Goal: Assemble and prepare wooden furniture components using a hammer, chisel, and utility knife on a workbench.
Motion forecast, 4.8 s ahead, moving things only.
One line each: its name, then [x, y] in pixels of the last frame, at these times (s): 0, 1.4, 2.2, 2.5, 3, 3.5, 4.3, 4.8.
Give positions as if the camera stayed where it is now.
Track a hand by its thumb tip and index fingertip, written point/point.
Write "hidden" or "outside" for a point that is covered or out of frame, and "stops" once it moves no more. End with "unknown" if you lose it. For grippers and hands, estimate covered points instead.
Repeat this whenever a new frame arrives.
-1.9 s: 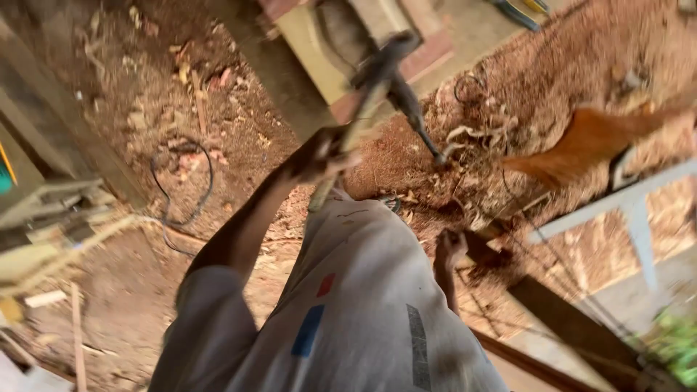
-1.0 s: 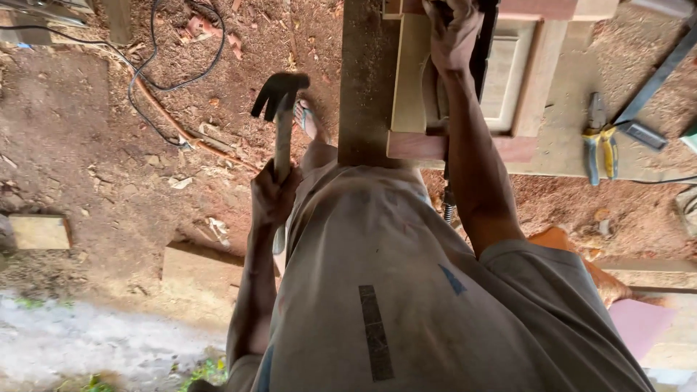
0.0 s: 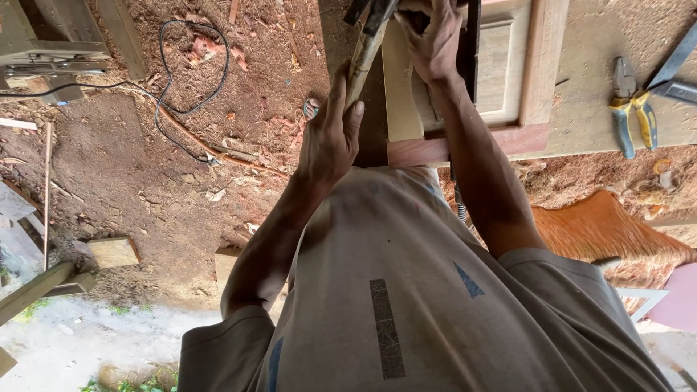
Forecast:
claw hammer with wooden handle: [364, 54] [372, 46] [370, 46] [364, 61] [364, 67] [365, 73] [343, 59] [357, 65]
left hand: [358, 107]/[344, 68] [365, 97]/[354, 63] [361, 94]/[353, 76] [355, 97]/[348, 84] [359, 102]/[352, 89] [364, 104]/[352, 102] [346, 93]/[338, 82] [362, 96]/[353, 94]
right hand: [390, 8]/outside [395, 40]/[415, 16] [394, 39]/[414, 17] [398, 41]/[414, 19] outside outside [568, 132]/[566, 132] [580, 103]/[586, 103]

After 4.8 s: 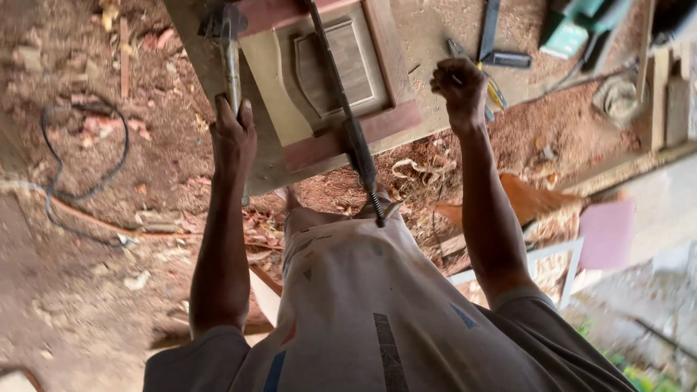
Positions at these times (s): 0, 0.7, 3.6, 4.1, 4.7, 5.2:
claw hammer with wooden handle: [231, 74] [306, 218] [383, 27] [382, 32] [378, 29] [378, 38]
left hand: [246, 103]/[237, 103] [338, 232]/[340, 241] [415, 59]/[391, 38] [413, 64]/[389, 40] [412, 61]/[390, 40] [426, 62]/[392, 44]

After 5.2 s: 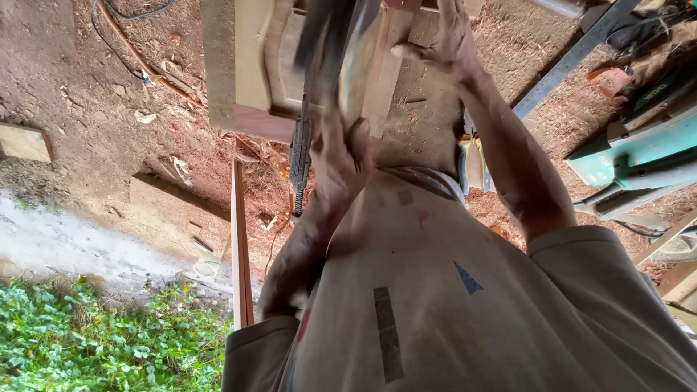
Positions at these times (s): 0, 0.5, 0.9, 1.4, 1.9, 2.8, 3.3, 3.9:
claw hammer with wooden handle: [346, 65] [352, 86] [341, 85] [414, 60] [580, 64] [547, 112] stops
left hand: [360, 125]/[330, 89] [370, 129]/[362, 121] [366, 128]/[342, 107] [399, 120]/[389, 84] [271, 165]/[272, 156] [298, 195]/[288, 190] [320, 159]/[303, 128] [314, 141]/[303, 121]
right hand: [394, 47]/outside [399, 47]/outside [400, 47]/outside [466, 56]/[470, 5] [552, 96]/[591, 54] [340, 154]/[333, 145] [384, 150]/[379, 107] [379, 151]/[384, 123]

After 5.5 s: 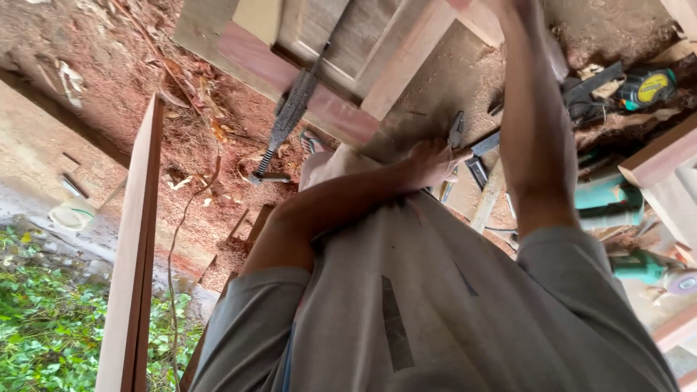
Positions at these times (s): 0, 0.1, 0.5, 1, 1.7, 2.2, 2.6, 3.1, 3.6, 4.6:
claw hammer with wooden handle: [492, 187] [492, 187] [492, 187] [478, 181] [206, 200] [235, 206] [287, 212] [329, 175] [332, 167] [322, 173]
left hand: [453, 176]/[474, 147] [447, 176]/[468, 150] [472, 163]/[492, 137] [511, 154]/[523, 139] [237, 215]/[228, 206] [252, 216]/[244, 209] [292, 189]/[291, 162] [311, 175]/[314, 151] [307, 180]/[309, 152] [293, 195]/[295, 180]

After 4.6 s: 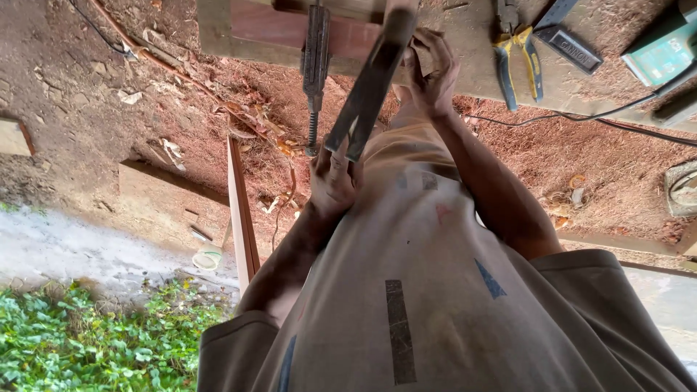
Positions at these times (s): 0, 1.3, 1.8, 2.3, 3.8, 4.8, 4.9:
claw hammer with wooden handle: [362, 98] [377, 78] [362, 87] [345, 90] outside outside outside
left hand: [351, 155]/[345, 133] [355, 133]/[355, 108] [354, 131]/[355, 106] [344, 132]/[337, 116] [285, 27]/outside [260, 62]/[223, 26] [262, 61]/[226, 26]

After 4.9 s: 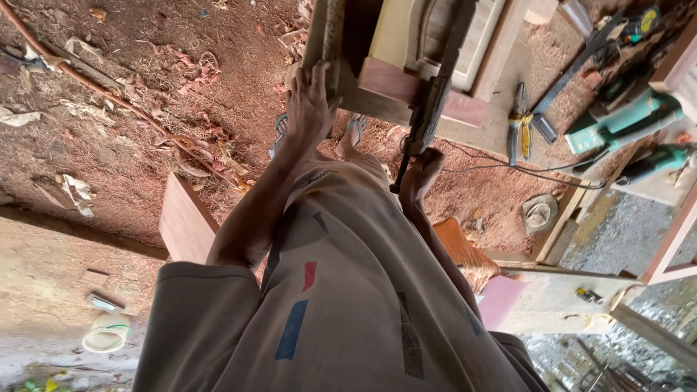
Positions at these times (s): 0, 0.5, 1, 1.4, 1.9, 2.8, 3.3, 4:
claw hammer with wooden handle: [333, 33] [326, 42] [312, 46] [328, 81] [345, 98] [382, 93] [384, 96] [377, 87]
left hand: [342, 96]/[323, 59] [328, 91]/[311, 42] [318, 87]/[306, 73] [320, 125]/[311, 132] [333, 144]/[328, 140] [354, 141]/[354, 104] [357, 143]/[358, 106] [359, 142]/[348, 110]
right hand: [427, 153]/[426, 151] [423, 60]/[422, 54] [407, 59]/[407, 60] [405, 63]/[402, 68] [406, 67]/[404, 67] [392, 67]/[416, 62] [402, 85]/[404, 77] [394, 89]/[402, 88]

